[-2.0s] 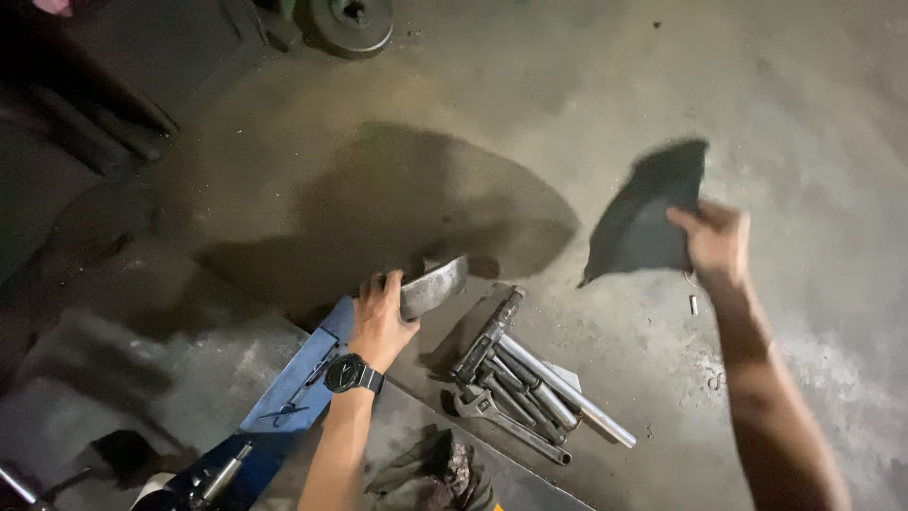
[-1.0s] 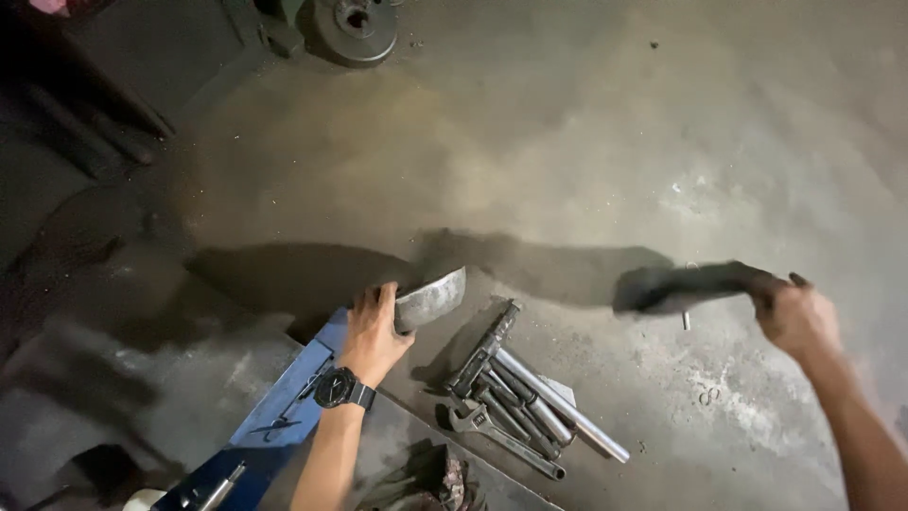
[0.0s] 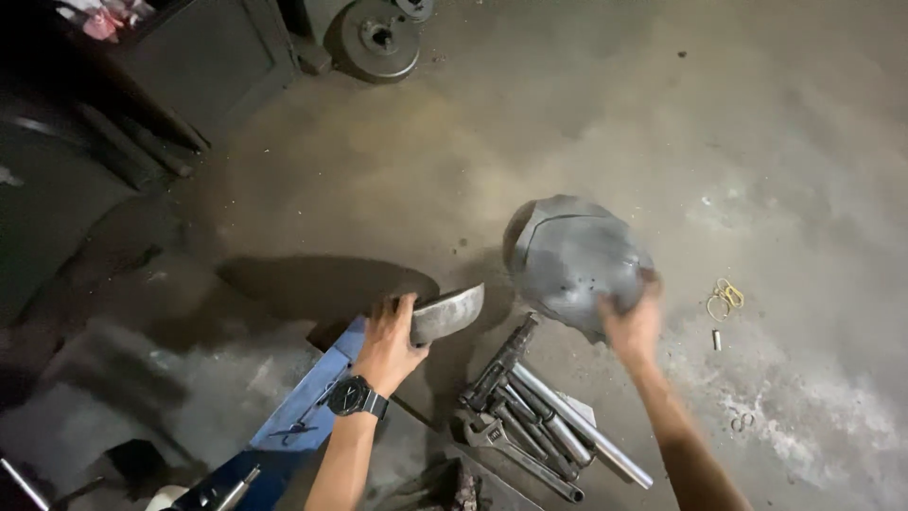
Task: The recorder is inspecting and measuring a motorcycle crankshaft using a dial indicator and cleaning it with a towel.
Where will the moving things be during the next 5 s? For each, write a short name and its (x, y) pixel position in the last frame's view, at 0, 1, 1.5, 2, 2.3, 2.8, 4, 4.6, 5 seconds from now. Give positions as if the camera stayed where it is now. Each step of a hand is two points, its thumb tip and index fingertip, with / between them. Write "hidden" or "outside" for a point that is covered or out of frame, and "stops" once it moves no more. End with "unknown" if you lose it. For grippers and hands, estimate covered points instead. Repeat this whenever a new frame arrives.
dark grey rubber mat: (579, 265) (595, 281) (588, 265) (574, 254) stops
dome-shaped metal block: (445, 312) (583, 257) (586, 273) stops
steel crankshaft with connecting rod: (227, 498) (227, 498) (227, 498) (227, 498) (227, 498) outside (255, 507) (261, 501) outside
right hand: (593, 306)/(623, 275) (600, 252)/(630, 246) (598, 335)/(612, 321) (580, 338)/(587, 332) (337, 426)/(338, 386) (305, 424)/(324, 436) (319, 440)/(325, 428) (324, 434)/(331, 427) (292, 465)/(294, 439)

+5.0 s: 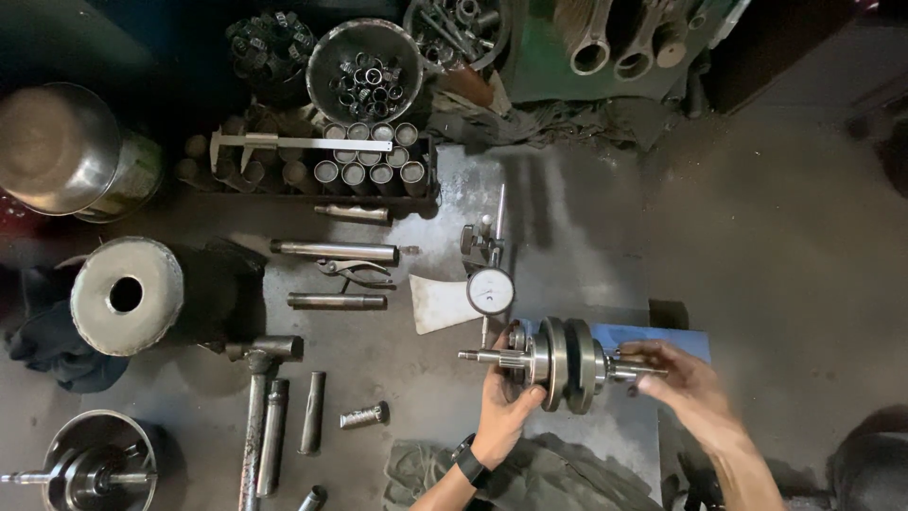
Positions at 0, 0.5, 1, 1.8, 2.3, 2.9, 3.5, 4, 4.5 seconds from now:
steel crankshaft with connecting rod: (566, 365) (566, 364) (565, 364) (562, 364) (579, 428) (906, 472) outside outside (838, 486)
left hand: (542, 388)/(511, 331) (541, 388)/(511, 331) (541, 387)/(511, 331) (508, 368)/(507, 360) (528, 373)/(577, 385) outside (785, 413)/(765, 373) (627, 371)/(624, 349) (814, 481)/(819, 423)
right hand: (639, 377)/(631, 358) (636, 381)/(635, 366) (640, 362)/(630, 376) (632, 372)/(624, 357) (623, 442)/(605, 425) outside/(876, 412) outside outside outside/(887, 473)

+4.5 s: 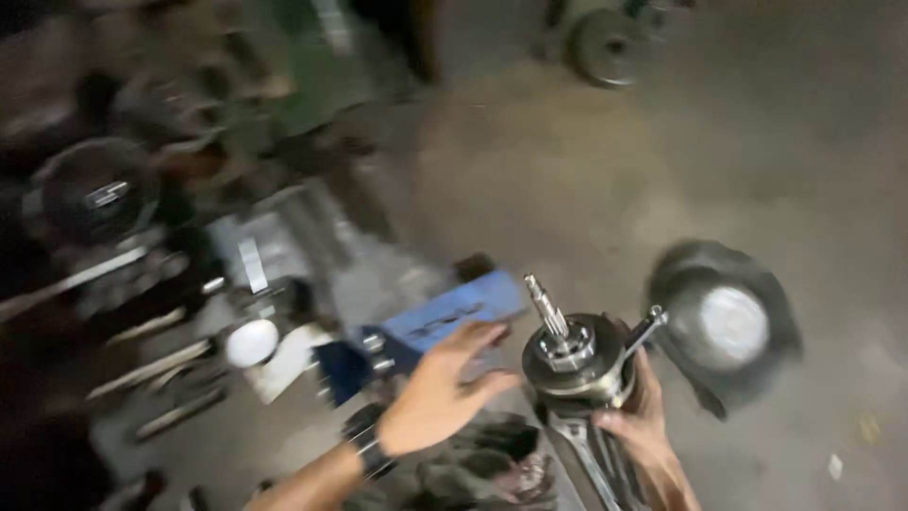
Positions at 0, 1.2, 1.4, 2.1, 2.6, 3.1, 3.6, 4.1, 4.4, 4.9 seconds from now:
steel crankshaft with connecting rod: (577, 363) (369, 380) (366, 379) (381, 372) stops
left hand: (510, 384)/(505, 335) (329, 415)/(333, 411) (326, 413)/(333, 408) (344, 414)/(333, 381) (340, 414)/(320, 375) stops
right hand: (595, 419)/(616, 330) (405, 370)/(398, 351) (402, 370)/(397, 349) (438, 334)/(441, 350) (432, 358)/(434, 341) (444, 348)/(447, 346) (440, 330)/(447, 344) (443, 353)/(445, 344) (432, 366)/(426, 333) (442, 348)/(443, 345)

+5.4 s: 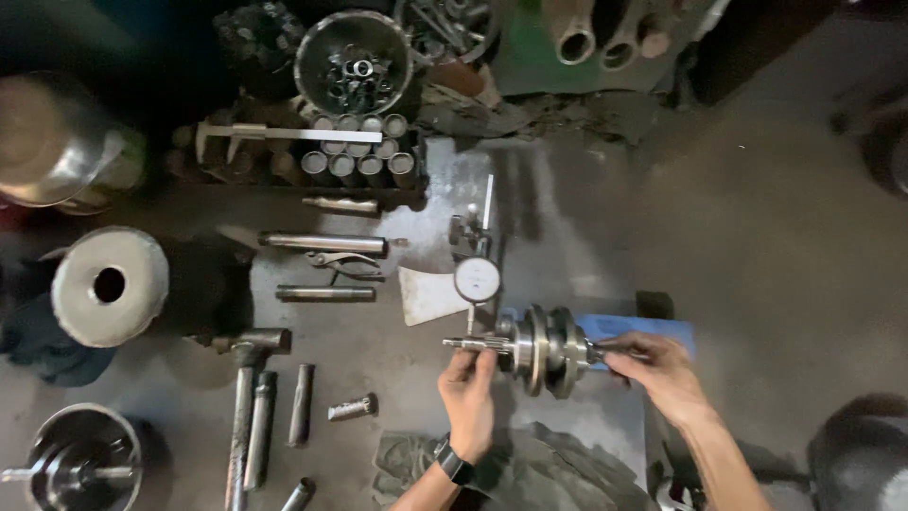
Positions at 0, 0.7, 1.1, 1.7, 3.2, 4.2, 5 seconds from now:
steel crankshaft with connecting rod: (546, 351) (685, 478) outside outside (572, 363) (560, 353) (559, 352)
left hand: (487, 359)/(492, 361) (642, 375)/(670, 386) outside (613, 321)/(620, 297) (508, 369)/(513, 358) (511, 368)/(493, 327) (534, 378)/(503, 326)
right hand: (610, 360)/(603, 350) outside/(682, 380) (885, 495)/(907, 456) outside (630, 383)/(624, 347) (634, 360)/(629, 335) (630, 367)/(627, 355)

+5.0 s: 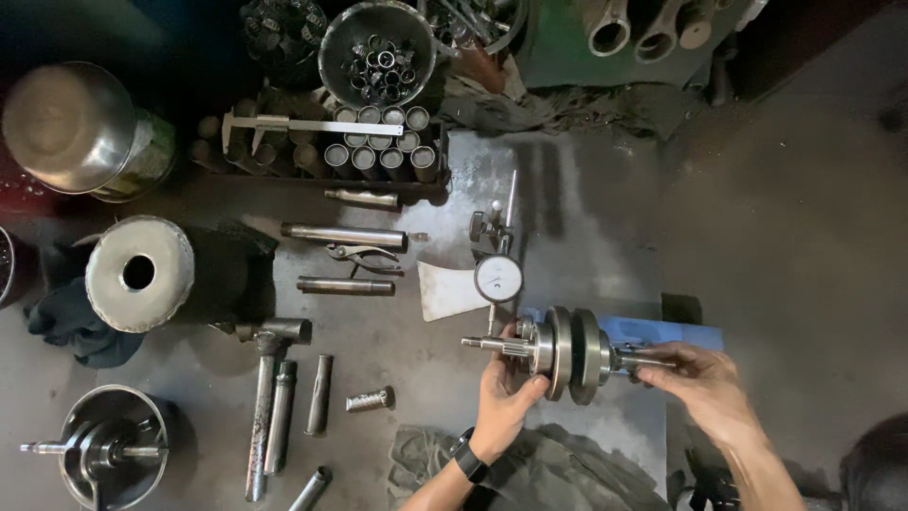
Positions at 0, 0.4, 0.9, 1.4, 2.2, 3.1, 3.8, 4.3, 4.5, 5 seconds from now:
steel crankshaft with connecting rod: (572, 353) (574, 353) (572, 353) (569, 352) (562, 350) outside (592, 401) (579, 357) (576, 352) (572, 350)
left hand: (544, 379)/(515, 324) (544, 378)/(515, 325) (543, 379)/(514, 326) (542, 380)/(516, 327) (477, 351)/(474, 325) (470, 320)/(517, 312) (503, 376)/(525, 356) (512, 359)/(517, 366) (512, 354)/(518, 361) (508, 355)/(517, 353)
right hand: (645, 372)/(643, 359) (648, 357)/(638, 370) (640, 371)/(634, 344) (642, 363)/(635, 363) (573, 270)/(573, 273) (689, 474)/(664, 450) (639, 447)/(637, 368) (639, 343)/(634, 305) (636, 340)/(630, 306) (635, 340)/(628, 314)

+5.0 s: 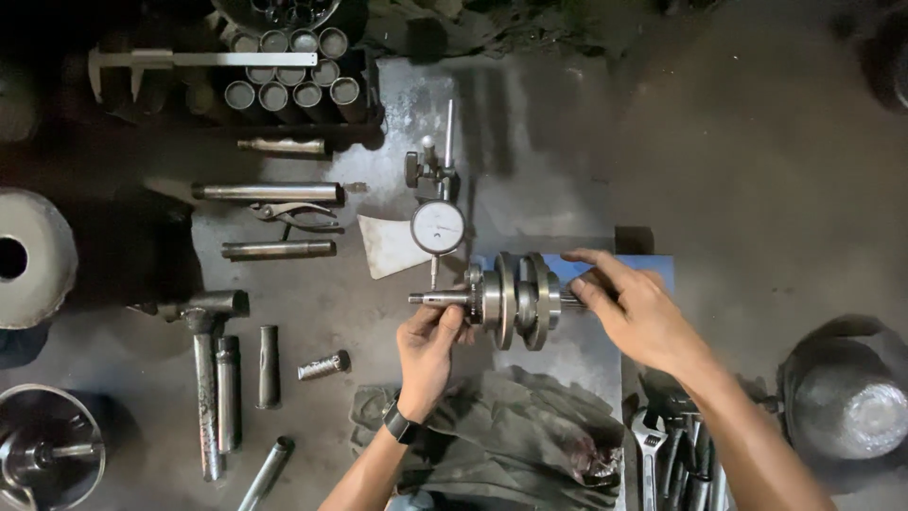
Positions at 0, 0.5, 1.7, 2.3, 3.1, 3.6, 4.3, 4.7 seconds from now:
dial indicator on stand: (437, 227) (436, 230) (456, 237) (455, 235) (449, 228) stops
left hand: (454, 312)/(463, 309) (426, 226)/(388, 171) (446, 211)/(427, 152) (443, 214)/(426, 153) (436, 225)/(409, 166) (480, 332)/(469, 292) (487, 333)/(474, 297) (487, 333)/(476, 295)
right hand: (582, 285)/(575, 257) (589, 294)/(583, 311) (591, 307)/(591, 319) (601, 301)/(588, 313) (599, 308)/(587, 295) (586, 306)/(581, 303) (593, 306)/(584, 294) (584, 306)/(585, 308)

